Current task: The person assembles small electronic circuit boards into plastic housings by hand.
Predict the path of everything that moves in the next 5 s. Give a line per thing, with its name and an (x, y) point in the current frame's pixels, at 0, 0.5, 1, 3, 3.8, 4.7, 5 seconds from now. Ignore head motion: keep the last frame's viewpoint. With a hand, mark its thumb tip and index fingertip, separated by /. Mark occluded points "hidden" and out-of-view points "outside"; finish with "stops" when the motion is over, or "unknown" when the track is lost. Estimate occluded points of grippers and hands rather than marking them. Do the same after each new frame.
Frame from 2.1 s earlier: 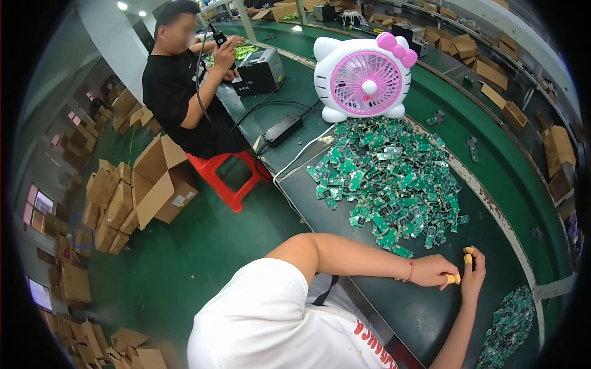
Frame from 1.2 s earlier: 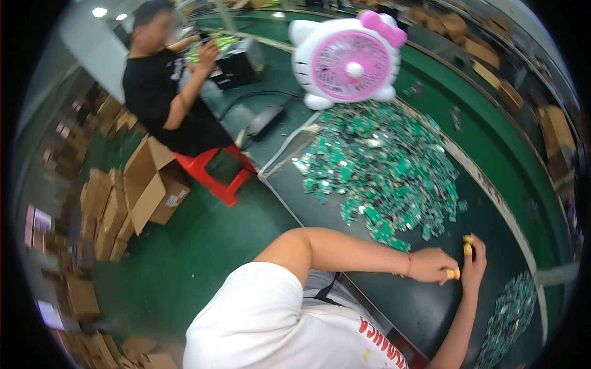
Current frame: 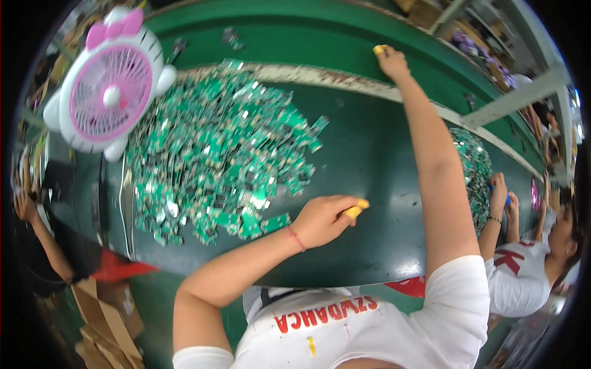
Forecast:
gray and pink plastic housing: (386, 50) (340, 147) (349, 201) (350, 240) (358, 243) (356, 249) (351, 244)
small green circuit board: (319, 125) (319, 125) hidden (337, 177) (342, 192) (348, 196) (339, 191)
left hand: (352, 212)/(363, 205) (345, 203)/(352, 194) (308, 116)/(311, 107) (319, 188)/(341, 174) (313, 194)/(347, 180) (314, 198)/(350, 184) (323, 199)/(345, 186)
right hand: (376, 53)/(384, 46) (355, 146)/(347, 128) (352, 190)/(347, 174) (347, 198)/(336, 194) (354, 194)/(342, 209) (358, 205)/(339, 210) (351, 202)/(337, 206)

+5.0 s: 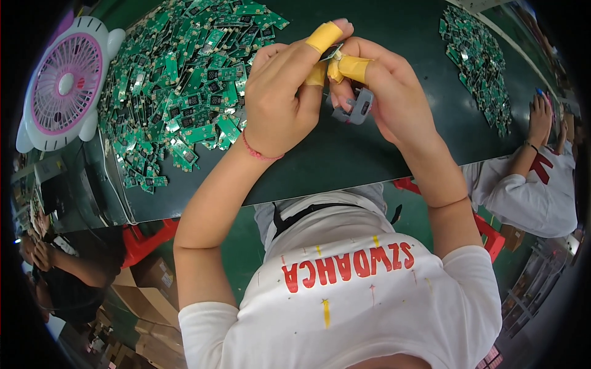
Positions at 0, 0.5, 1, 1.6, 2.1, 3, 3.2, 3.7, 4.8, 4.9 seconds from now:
gray and pink plastic housing: (356, 106) (362, 132) (348, 68) (303, 65) (292, 59) (259, 31) outside outside stops
small green circuit board: (331, 54) (335, 65) (333, 20) (293, 9) (273, 84) (240, 46) outside hidden hidden hidden
left hand: (311, 67)/(334, 41) (301, 77)/(342, 40) (304, 48)/outside (315, 41)/(315, 17) (317, 49)/(301, 8) (297, 42)/(275, 2) (304, 46)/(251, 24) (361, 122)/(367, 85) (366, 110)/(372, 89) (366, 108)/(371, 89)
right hand: (348, 60)/(330, 71) (352, 80)/(332, 90) (361, 51)/(342, 60) (346, 37)/(338, 21) (347, 53)/(338, 36) (308, 75)/(306, 76) (321, 34)/(317, 43) outside unknown

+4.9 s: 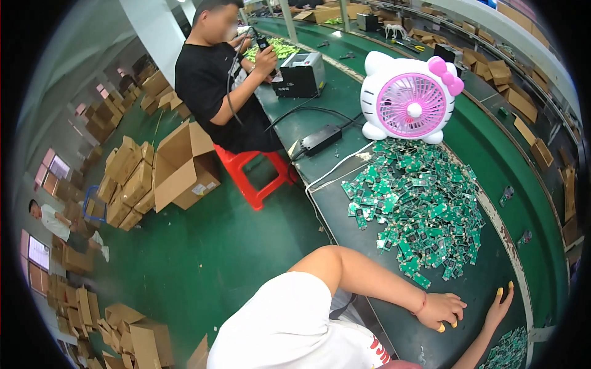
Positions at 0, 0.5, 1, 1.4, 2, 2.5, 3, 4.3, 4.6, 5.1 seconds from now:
gray and pink plastic housing: hidden hidden hidden hidden hidden hidden hidden hidden (544, 307) (541, 293)
right hand: (501, 290)/(511, 282) (500, 294)/(508, 284) (500, 294)/(506, 285) (500, 295)/(506, 286) (499, 296)/(505, 287) (499, 296)/(505, 287) (498, 295)/(504, 285) (545, 300)/(549, 301) (538, 315)/(546, 310) (536, 290)/(544, 283)

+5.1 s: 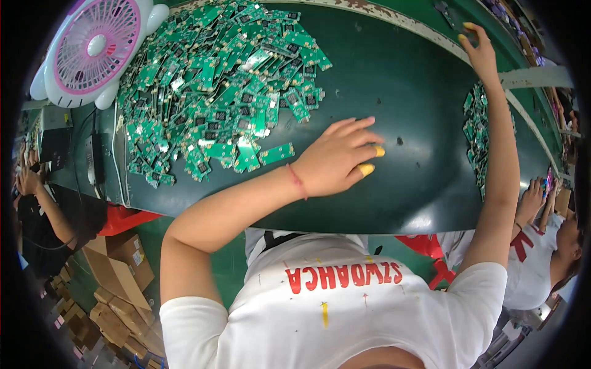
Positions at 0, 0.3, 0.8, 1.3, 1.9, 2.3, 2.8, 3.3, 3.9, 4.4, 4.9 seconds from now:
gray and pink plastic housing: (471, 37) (375, 104) (361, 126) (363, 132) (362, 151) (345, 146) (362, 164) (367, 176) (359, 167) (363, 136) (347, 130)
small green circuit board: hidden hidden (314, 102) (343, 94) (350, 108) (330, 98) (354, 117) (366, 129) (358, 121) (364, 95) (375, 85)
left hand: (366, 169)/(377, 155) (353, 164)/(356, 156) (304, 95)/(319, 86) (336, 104)/(347, 91) (334, 114)/(360, 98) (335, 116)/(352, 98) (339, 126)/(370, 102) (328, 131)/(377, 109) (339, 132)/(372, 109) (339, 122)/(335, 67) (353, 112)/(356, 81)
right hand: (460, 36)/(465, 25) (393, 128)/(386, 106) (376, 137)/(371, 126) (378, 133)/(370, 124) (366, 122)/(355, 116) (359, 124)/(360, 117) (365, 130)/(350, 128) (371, 136)/(352, 126) (366, 137)/(351, 130) (376, 121)/(367, 112) (382, 106)/(381, 92)

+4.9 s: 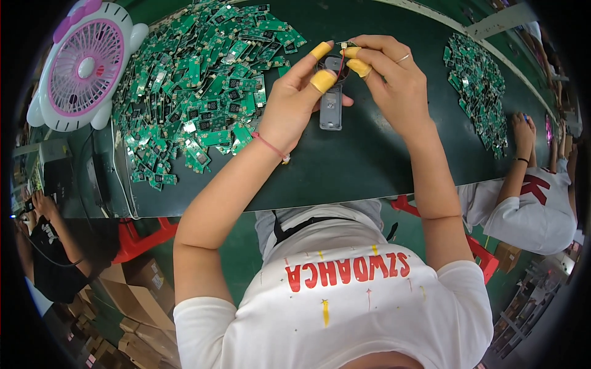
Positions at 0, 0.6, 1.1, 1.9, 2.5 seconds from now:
gray and pink plastic housing: (331, 94) (322, 71) (315, 60) outside outside
small green circuit board: (347, 46) (329, 90) (322, 79) outside outside
left hand: (333, 75)/(331, 50) (317, 67)/(309, 32) (303, 60)/(301, 28) (360, 124)/(360, 98) (358, 118)/(362, 102)
right hand: (359, 65)/(354, 51) (333, 84)/(329, 62) (326, 77)/(336, 56) outside outside

